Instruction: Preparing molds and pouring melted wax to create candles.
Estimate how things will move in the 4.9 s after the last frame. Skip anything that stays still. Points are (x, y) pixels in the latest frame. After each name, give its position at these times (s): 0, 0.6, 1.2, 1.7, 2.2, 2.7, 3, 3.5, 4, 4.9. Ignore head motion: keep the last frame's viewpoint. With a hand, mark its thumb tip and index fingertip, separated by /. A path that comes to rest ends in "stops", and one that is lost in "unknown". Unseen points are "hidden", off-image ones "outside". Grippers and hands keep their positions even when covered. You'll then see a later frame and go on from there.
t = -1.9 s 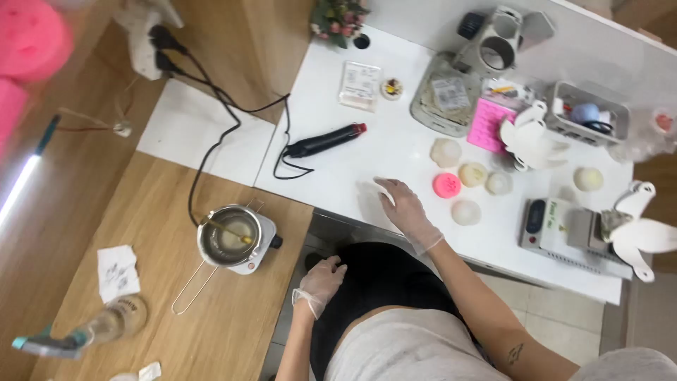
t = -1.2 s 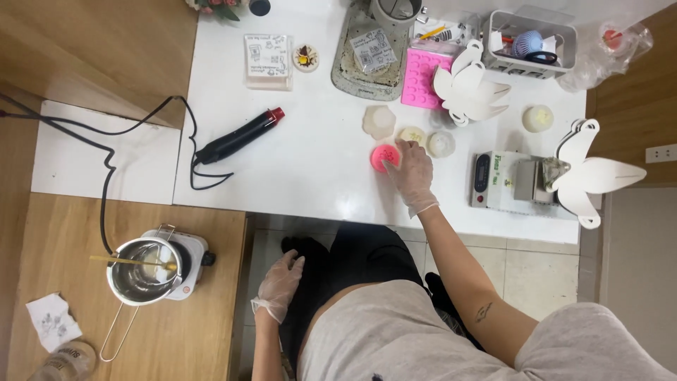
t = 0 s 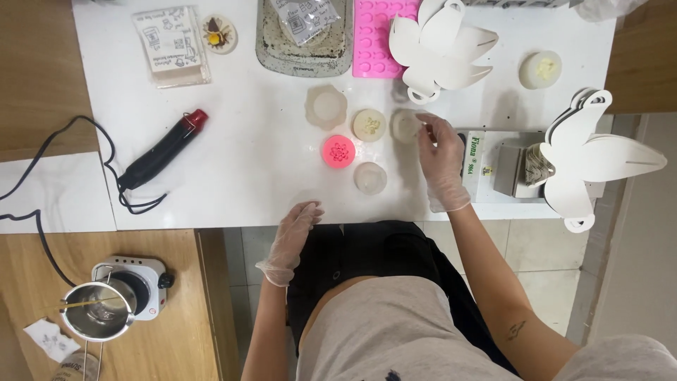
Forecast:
round cream silicone flower mold: (369, 125) (362, 126) (360, 150) (281, 179) (267, 191) (264, 171) (260, 179) (334, 161) (262, 162) hidden
black heat gun with red nozzle: (163, 150) (163, 150) (163, 150) (163, 150) (163, 150) (163, 150) (163, 150) (163, 150) (163, 150) (198, 116)
left hand: (312, 205)/(320, 204) (311, 203)/(319, 201) (304, 169)/(328, 154) (271, 187)/(267, 152) (240, 201)/(253, 173) (278, 164)/(258, 133) (247, 150)/(269, 129) (302, 103)/(329, 82) (230, 155)/(231, 157) (230, 124)/(198, 107)
right hand: (420, 130)/(420, 116) (357, 137)/(367, 108) (335, 169)/(372, 123) (293, 177)/(294, 139) (285, 153)/(279, 155) (269, 169)/(271, 133) (272, 209)/(287, 130) (398, 220)/(414, 100) (277, 158)/(264, 141) (238, 169)/(219, 98)

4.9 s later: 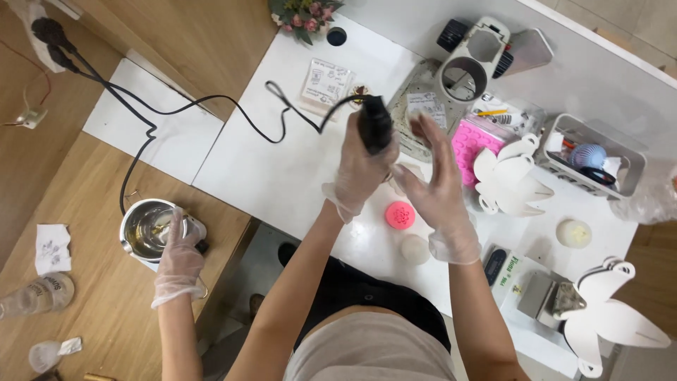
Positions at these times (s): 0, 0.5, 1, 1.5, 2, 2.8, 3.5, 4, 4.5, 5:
round cream silicone flower mold: hidden hidden hidden (342, 197) (342, 197) (342, 197) (342, 197) (342, 197) (340, 196) (363, 199)
black heat gun with red nozzle: (374, 125) (456, 141) (424, 143) (403, 163) (386, 186) (349, 202) (351, 190) (343, 190) (361, 189) (398, 179)
left hand: (393, 140)/(375, 120) (438, 175)/(436, 115) (391, 155)/(377, 121) (341, 177)/(334, 156) (369, 263)/(362, 262) (349, 281)/(348, 277) (346, 261)/(342, 258) (349, 248)/(333, 242) (353, 205)/(324, 181) (371, 209)/(352, 188)
right hand: (402, 166)/(426, 120) (470, 105)/(475, 94) (410, 125)/(412, 116) (401, 137)/(407, 134) (387, 158)/(404, 149) (335, 168)/(347, 161) (348, 155)/(359, 153) (340, 160)/(347, 160) (357, 165)/(366, 162) (392, 165)/(402, 159)

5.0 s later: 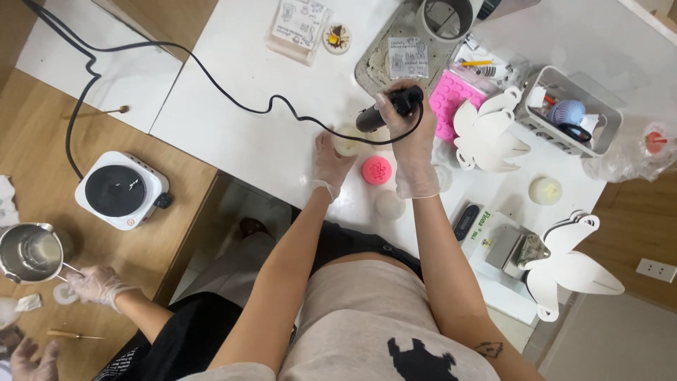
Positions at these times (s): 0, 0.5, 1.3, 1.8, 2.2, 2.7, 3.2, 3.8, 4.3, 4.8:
round cream silicone flower mold: (347, 141) (352, 128) stops
black heat gun with red nozzle: (385, 111) (385, 116) (389, 114) (389, 111) (391, 110) (392, 113) (393, 111) (391, 109) (393, 107) (399, 115)
left hand: (355, 154)/(336, 130) (356, 170)/(323, 132) (356, 170)/(324, 127) (357, 170)/(325, 126) (356, 170)/(325, 125) (356, 169)/(325, 125) (355, 168)/(324, 123) (355, 167)/(324, 121) (353, 166)/(321, 120) (350, 171)/(326, 111)
right hand: (380, 96)/(392, 91) (382, 105)/(390, 99) (390, 101)/(396, 97) (386, 98)/(392, 93) (391, 105)/(397, 100) (429, 135)/(432, 130) (437, 142)/(441, 137) (395, 99)/(401, 94) (397, 91)/(403, 88) (405, 100)/(411, 98)

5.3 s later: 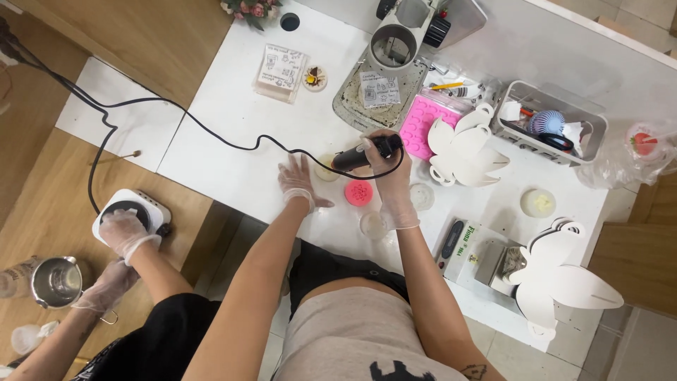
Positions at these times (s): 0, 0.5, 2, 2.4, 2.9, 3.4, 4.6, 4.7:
black heat gun with red nozzle: (364, 155) (379, 155) (354, 127) (367, 130) (363, 130) (349, 126) (335, 133) (337, 132)
left hand: (331, 208)/(301, 155) (325, 187)/(302, 173) (330, 181)/(301, 168) (326, 174)/(302, 163) (321, 172)/(301, 160) (320, 178)/(301, 167) (317, 171)/(296, 161) (317, 171)/(297, 160)
right hand: (365, 143)/(370, 137) (382, 142)/(386, 137) (354, 118)/(360, 111) (369, 122)/(376, 117) (367, 134)/(381, 130) (352, 128)/(365, 124) (332, 140)/(343, 130) (332, 139)/(344, 128)

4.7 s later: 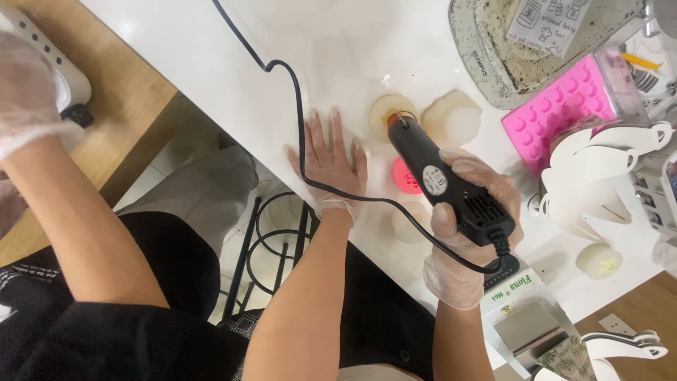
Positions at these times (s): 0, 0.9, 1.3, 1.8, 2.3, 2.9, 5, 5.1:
black heat gun with red nozzle: (446, 183) (452, 178) (499, 107) (441, 54) (408, 24) (406, 31) (309, 64) (305, 76)
right hand: (431, 202)/(463, 174) (453, 199)/(486, 167) (557, 101)/(557, 72) unknown

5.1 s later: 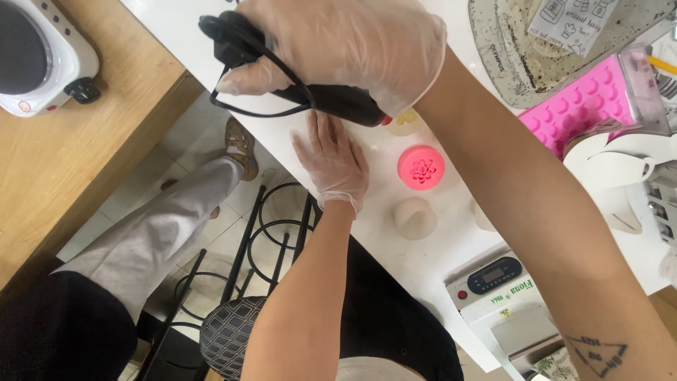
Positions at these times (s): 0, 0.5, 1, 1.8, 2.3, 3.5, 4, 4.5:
black heat gun with red nozzle: (299, 83) (288, 116) (289, 118) (550, 94) (489, 183) (541, 106) (449, 73) (344, 36)
right hand: (226, 83)/(261, 45) (225, 143)/(255, 109) (226, 152)/(257, 113) (547, 96)/(562, 64) (579, 215)/(538, 190) (629, 111)/(588, 101) unknown

